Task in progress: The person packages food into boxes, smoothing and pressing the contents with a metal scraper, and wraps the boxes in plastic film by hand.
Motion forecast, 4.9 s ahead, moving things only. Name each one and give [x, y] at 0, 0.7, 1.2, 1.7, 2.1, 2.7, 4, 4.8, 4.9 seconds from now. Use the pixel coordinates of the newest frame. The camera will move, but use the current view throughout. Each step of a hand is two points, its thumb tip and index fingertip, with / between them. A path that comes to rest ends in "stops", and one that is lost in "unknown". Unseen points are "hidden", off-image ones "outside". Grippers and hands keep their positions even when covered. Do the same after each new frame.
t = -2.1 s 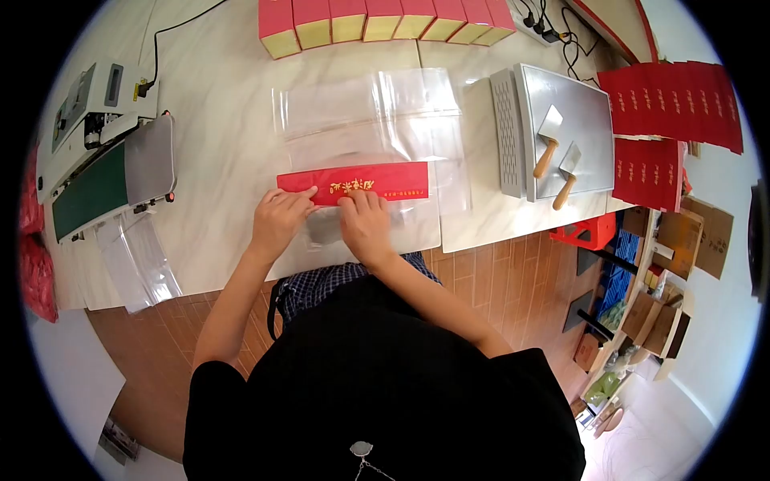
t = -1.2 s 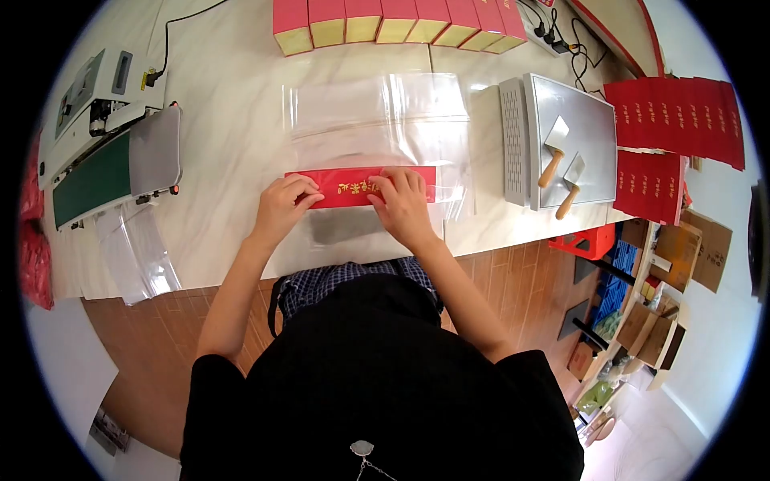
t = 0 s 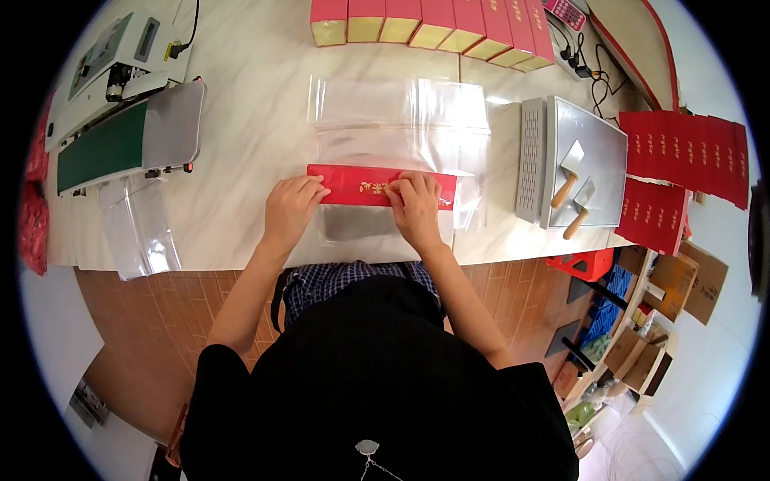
metal scraper with wooden handle: [569, 171] [569, 171] [569, 171] [569, 171] [569, 171] [569, 171] [569, 169] [409, 189] [412, 185]
left hand: [326, 192]/[319, 189] [323, 190]/[318, 187] [324, 185]/[315, 185] [325, 184]/[314, 186] [325, 184]/[315, 185] [259, 159]/[254, 154] [340, 181]/[337, 164] stops
right hand: [390, 192]/[394, 187] [389, 190]/[392, 185] [388, 186]/[392, 182] [389, 183]/[393, 180] [351, 212]/[345, 187] [352, 204]/[346, 175] [567, 175]/[571, 179] [423, 196]/[419, 186] [427, 193]/[422, 183]

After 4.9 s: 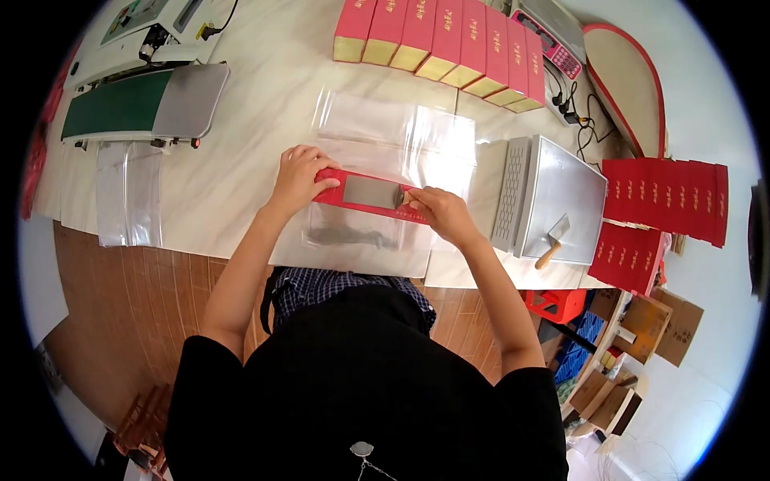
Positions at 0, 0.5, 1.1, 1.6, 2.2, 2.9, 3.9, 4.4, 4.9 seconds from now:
metal scraper with wooden handle: [401, 196] [418, 182] [395, 232] [426, 237] [450, 240] [346, 186] [343, 221] [309, 201] [299, 179]
left hand: [335, 183]/[336, 168] [336, 183]/[335, 168] [338, 184]/[338, 167] [337, 183]/[336, 168] [304, 170]/[297, 153] [295, 171]/[298, 178] [291, 167]/[295, 177] [287, 165]/[294, 177] [283, 167]/[296, 174]
right hand: [413, 205]/[410, 196] [427, 193]/[426, 186] [389, 244]/[397, 251] [419, 246]/[427, 255] [447, 252]/[452, 253] [362, 198]/[366, 190] [346, 234]/[355, 232] [303, 214]/[318, 221] [303, 193]/[308, 199]

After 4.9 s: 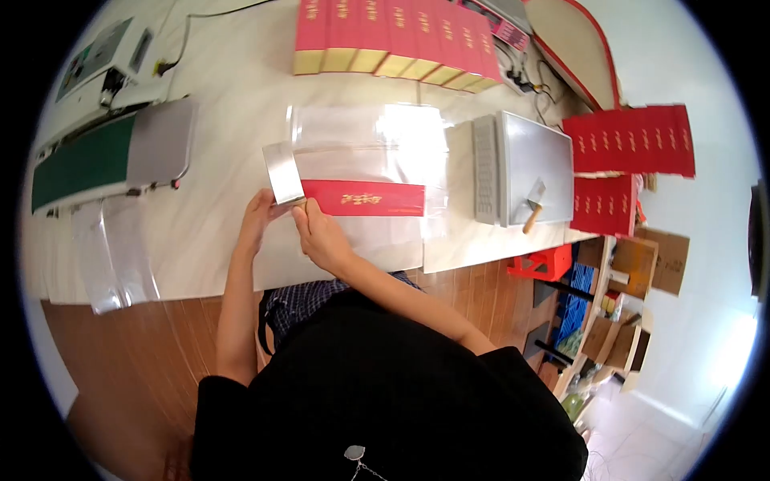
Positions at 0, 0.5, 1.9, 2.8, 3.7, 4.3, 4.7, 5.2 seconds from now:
red and gold box in clear film: [357, 198] [356, 199] [363, 200] [356, 202] [430, 203] [418, 202] [398, 201] [396, 202]
metal scraper with wooden handle: [291, 198] [526, 171] [530, 178] stops
metal scraper with wooden handle: [534, 204] [534, 204] [534, 204] [534, 204] [537, 203] [541, 201] [467, 226] [459, 226]
left hand: [267, 190]/[280, 194] [253, 190]/[265, 191] [286, 192]/[283, 198] [252, 218]/[280, 211] [402, 199]/[390, 196] [431, 209]/[421, 212] [405, 202]/[397, 205] [402, 204]/[395, 204]
right hand: [298, 211]/[303, 216] [524, 174]/[518, 177] [431, 196]/[422, 200] [348, 221]/[351, 179] [537, 208]/[542, 209] [549, 209]/[545, 210] [495, 236]/[497, 227] [487, 238]/[491, 229]

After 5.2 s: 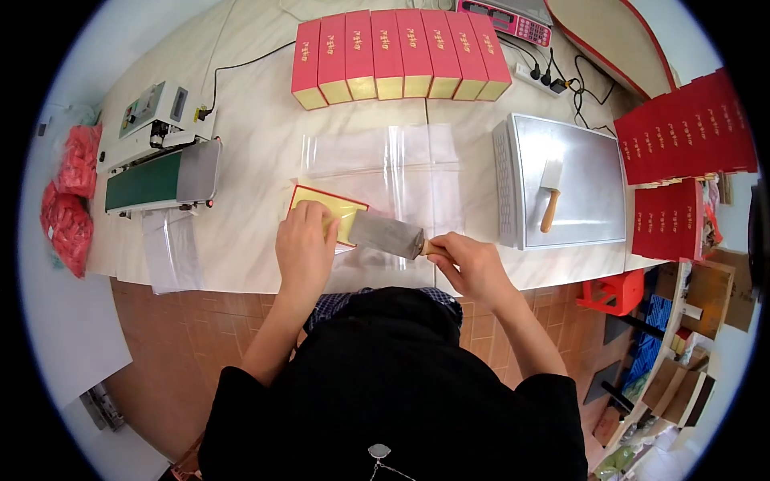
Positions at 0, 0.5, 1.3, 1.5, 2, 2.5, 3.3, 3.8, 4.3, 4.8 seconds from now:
red and gold box in clear film: [333, 219] [329, 217] [327, 215] [327, 216] [329, 215] [328, 215] [327, 215] [328, 216] [333, 216] [355, 199]
metal scraper with wooden handle: [420, 244] [388, 241] [384, 240] [394, 243] [406, 261] [385, 240] [375, 219] [376, 226] [582, 216] [571, 222]
left hand: [335, 221]/[326, 221] [335, 252]/[332, 241] [331, 227]/[318, 223] [330, 226]/[317, 222] [331, 218]/[324, 215] [326, 210]/[321, 207] [333, 211]/[328, 209] [330, 217]/[331, 210] [309, 240]/[291, 192] [352, 214]/[327, 169]
right hand: [431, 257]/[438, 248] [401, 254]/[409, 245] [395, 256]/[405, 246] [407, 259]/[414, 246] [422, 273]/[428, 262] [404, 254]/[410, 244] [398, 236]/[404, 229] [396, 237]/[408, 232] [586, 222]/[584, 227] [561, 227]/[570, 226]

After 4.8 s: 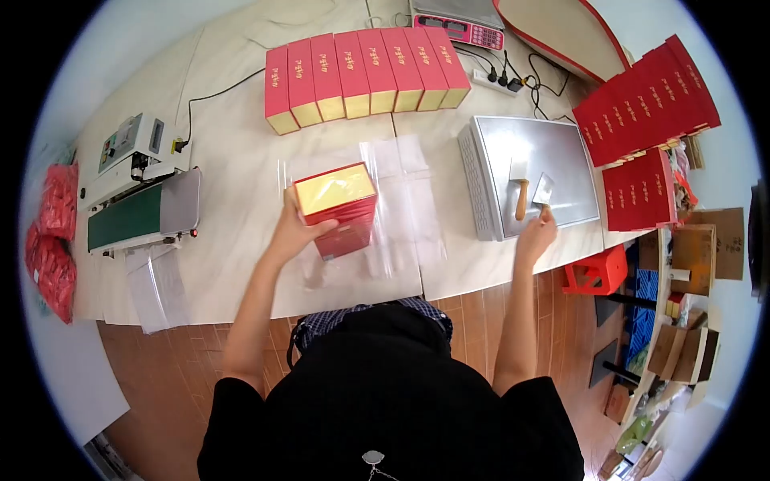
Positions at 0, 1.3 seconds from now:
red and gold box in clear film: [338, 210] [307, 233]
metal scraper with wooden handle: [543, 204] [527, 207]
left hand: [337, 224]/[309, 184] [257, 249]/[270, 227]
right hand: [534, 213]/[543, 211] [326, 259]/[330, 210]

